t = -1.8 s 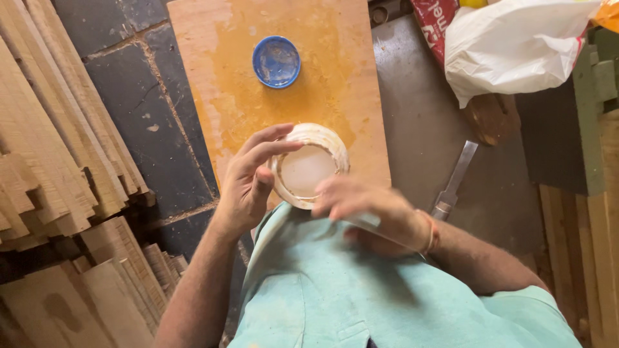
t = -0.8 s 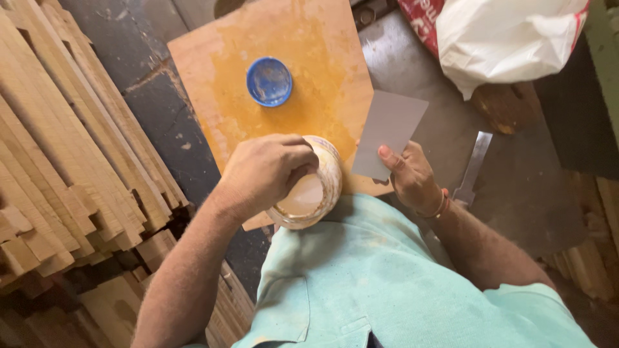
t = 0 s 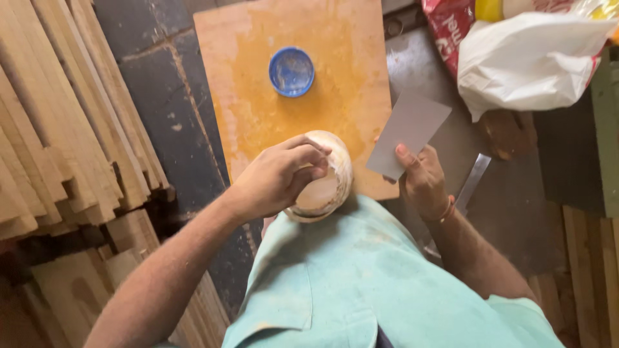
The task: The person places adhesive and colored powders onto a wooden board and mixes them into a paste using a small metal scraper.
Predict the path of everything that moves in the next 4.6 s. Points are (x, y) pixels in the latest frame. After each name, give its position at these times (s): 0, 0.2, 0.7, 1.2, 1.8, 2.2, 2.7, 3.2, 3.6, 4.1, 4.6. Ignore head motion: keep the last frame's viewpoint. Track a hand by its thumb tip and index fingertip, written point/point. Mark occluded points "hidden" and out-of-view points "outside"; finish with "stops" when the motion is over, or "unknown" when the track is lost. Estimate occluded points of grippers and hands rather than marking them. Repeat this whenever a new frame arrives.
white adhesive jar: (321, 179) (321, 179) (321, 179) (321, 179) (321, 179) (321, 179) (321, 179) (409, 138) (396, 153) (396, 133) (371, 143)
small flat metal scraper: (409, 133) (412, 140) (420, 144) (445, 144) (474, 127) (479, 137) (503, 129) (477, 161) (455, 164) (453, 146) (461, 126)
left hand: (318, 174)/(319, 169) (304, 141)/(309, 149) (115, 74)/(116, 55) (363, 156)/(366, 155) (361, 116)/(357, 113) (192, 29)/(193, 38) (356, 170)/(362, 132) (380, 154)/(383, 144) (368, 170)/(375, 169) (379, 136)/(385, 131) (182, 91)/(183, 112)
right hand: (402, 150)/(381, 149) (404, 153)/(383, 151) (413, 158)/(392, 154) (437, 155)/(417, 148) (462, 152)/(440, 146) (467, 148)/(445, 140) (473, 147)/(472, 120) (425, 162)/(472, 124) (415, 175)/(448, 140) (420, 151)/(450, 123) (417, 144)/(427, 132)

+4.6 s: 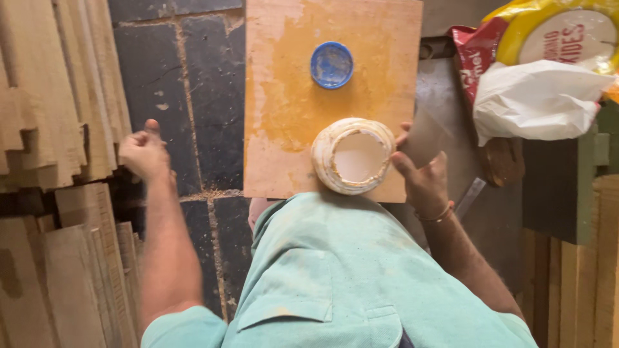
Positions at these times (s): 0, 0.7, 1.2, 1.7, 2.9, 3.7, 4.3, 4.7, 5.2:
white adhesive jar: (353, 156) (352, 243) (383, 265) (302, 264) (189, 117) (200, 119) (214, 126) (218, 135) (220, 148)
small flat metal scraper: (426, 138) (415, 208) (425, 213) (364, 191) (344, 161) (339, 175) (328, 134) (284, 119) (273, 117)
left hand: (153, 118)/(153, 140) (229, 194)/(231, 193) (346, 223)/(352, 218) (264, 195)/(327, 184) (142, 155)/(171, 108) (153, 158)/(178, 114) (173, 124)/(181, 94) (174, 129)/(200, 112) (164, 141)/(204, 126)
right hand: (391, 156)/(397, 145) (399, 223)/(396, 205) (402, 248)/(395, 224) (353, 201)/(344, 176) (368, 158)/(331, 161) (353, 182)/(333, 170) (335, 157)/(324, 124) (293, 143)/(284, 109) (280, 145)/(275, 113)

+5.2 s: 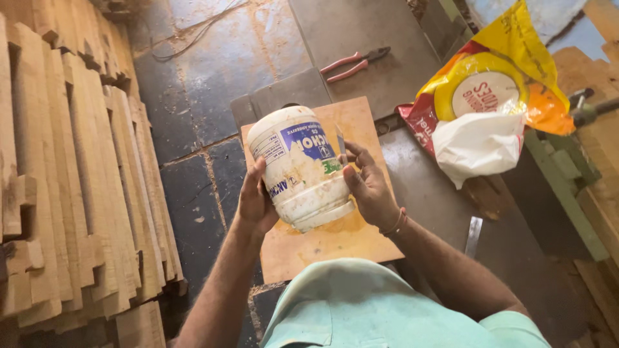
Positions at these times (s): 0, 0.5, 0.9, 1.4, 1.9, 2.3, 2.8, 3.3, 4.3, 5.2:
white adhesive jar: (302, 167) (325, 166) (307, 165) (280, 173) (337, 124) (373, 134) (381, 128) (367, 110) (308, 64) (288, 83)
small flat metal scraper: (341, 147) (347, 159) (402, 178) (420, 217) (431, 210) (430, 211) (437, 212) (458, 187) (370, 136) (386, 167)
left hand: (258, 163)/(286, 154) (263, 160)/(305, 151) (252, 165)/(293, 150) (268, 165)/(297, 152) (320, 115)/(345, 105) (343, 134)/(348, 107) (354, 128)/(356, 90) (339, 121)/(342, 85) (279, 103)/(298, 87) (265, 111)/(296, 91)
right hand: (346, 169)/(343, 144) (355, 180)/(348, 150) (407, 198)/(406, 167) (419, 228)/(431, 192) (423, 228)/(435, 195) (428, 233)/(432, 201) (432, 228)/(439, 194) (449, 214)/(460, 182) (367, 159)/(372, 134) (393, 189)/(391, 169)

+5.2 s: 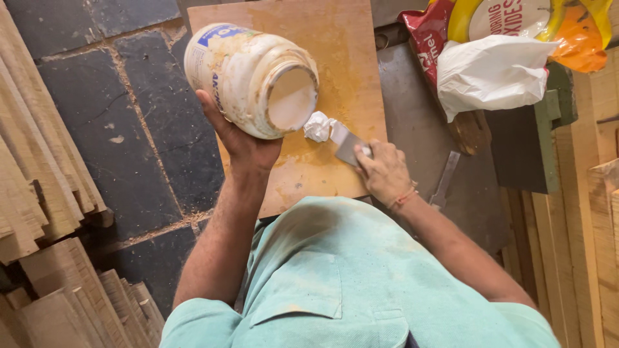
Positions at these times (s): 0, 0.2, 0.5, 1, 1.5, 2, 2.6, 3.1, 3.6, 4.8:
white adhesive jar: (251, 81) (276, 104) (354, 139) (440, 195) (368, 204) stops
blue jar lid: hidden (320, 97) (320, 97) (320, 97) (280, 99) (483, 283) (437, 283) (436, 267) (452, 325) (472, 201)
small flat metal scraper: (349, 144) (380, 163) (454, 118) (498, 181) (510, 194) (517, 231) (513, 243) (538, 290) outside (528, 260)
left hand: (197, 94)/(237, 60) (220, 111)/(266, 82) (304, 121)/(350, 117) (396, 165)/(409, 186) (286, 112)/(259, 61) (405, 244)/(408, 187) (392, 276)/(421, 222) (388, 271)/(416, 233) (398, 327)/(440, 276) (462, 279)/(482, 212)
right hand: (357, 168)/(354, 147) (384, 181)/(385, 163) (455, 139)/(450, 102) (488, 185)/(490, 171) (518, 201)/(516, 186) (524, 245)/(523, 224) (523, 260)/(526, 235) (534, 317)/(527, 282) outside (543, 276)/(536, 247)

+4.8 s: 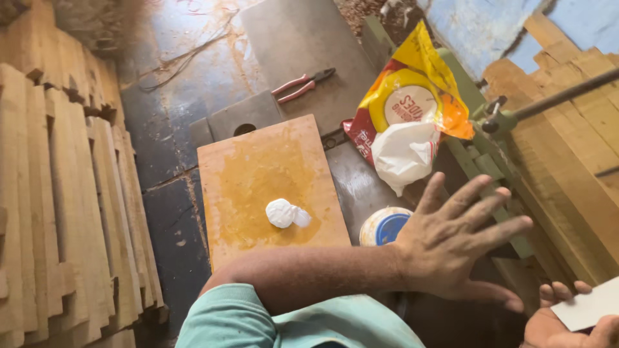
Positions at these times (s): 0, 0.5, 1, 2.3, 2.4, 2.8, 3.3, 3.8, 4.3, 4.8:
small flat metal scraper: (590, 305) (591, 219) hidden hidden hidden hidden hidden (403, 148) (405, 154) (414, 153)
yellow and red flooring oxide bag: (411, 102) (411, 102) hidden (287, 161) (290, 169) (329, 177) (337, 170) (356, 174) (355, 179) (366, 175)
left hand: (482, 296)/(493, 219) (469, 252)/(463, 191) (239, 257)/(235, 245) (254, 216)/(252, 189) (263, 213)/(253, 194) (281, 217)/(276, 204) (290, 215)/(282, 198) (304, 214)/(293, 193) (303, 215)/(296, 198) (313, 208)/(304, 196)
right hand: (614, 326)/(599, 290) (607, 250)/(599, 218) unknown

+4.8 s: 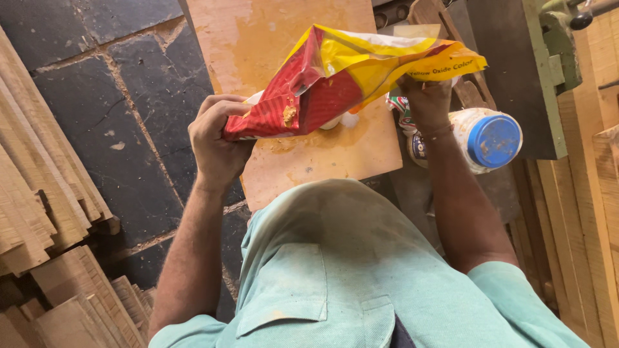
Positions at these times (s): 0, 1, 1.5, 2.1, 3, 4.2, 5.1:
yellow and red flooring oxide bag: (343, 77) (408, 84) (400, 89) (406, 80) (400, 76) (278, 66) (406, 6)
left hand: (267, 123)/(252, 109) (330, 135)/(315, 102) (326, 134)/(309, 104) (326, 124)/(310, 103) (320, 126)/(302, 109) (232, 136)/(264, 128) (177, 174)/(204, 167)
right hand: (397, 78)/(404, 63) (443, 102)/(458, 85) (440, 104)/(455, 86) (442, 103)/(448, 92) (446, 99)/(453, 89) outside (367, 31)/(383, 18)

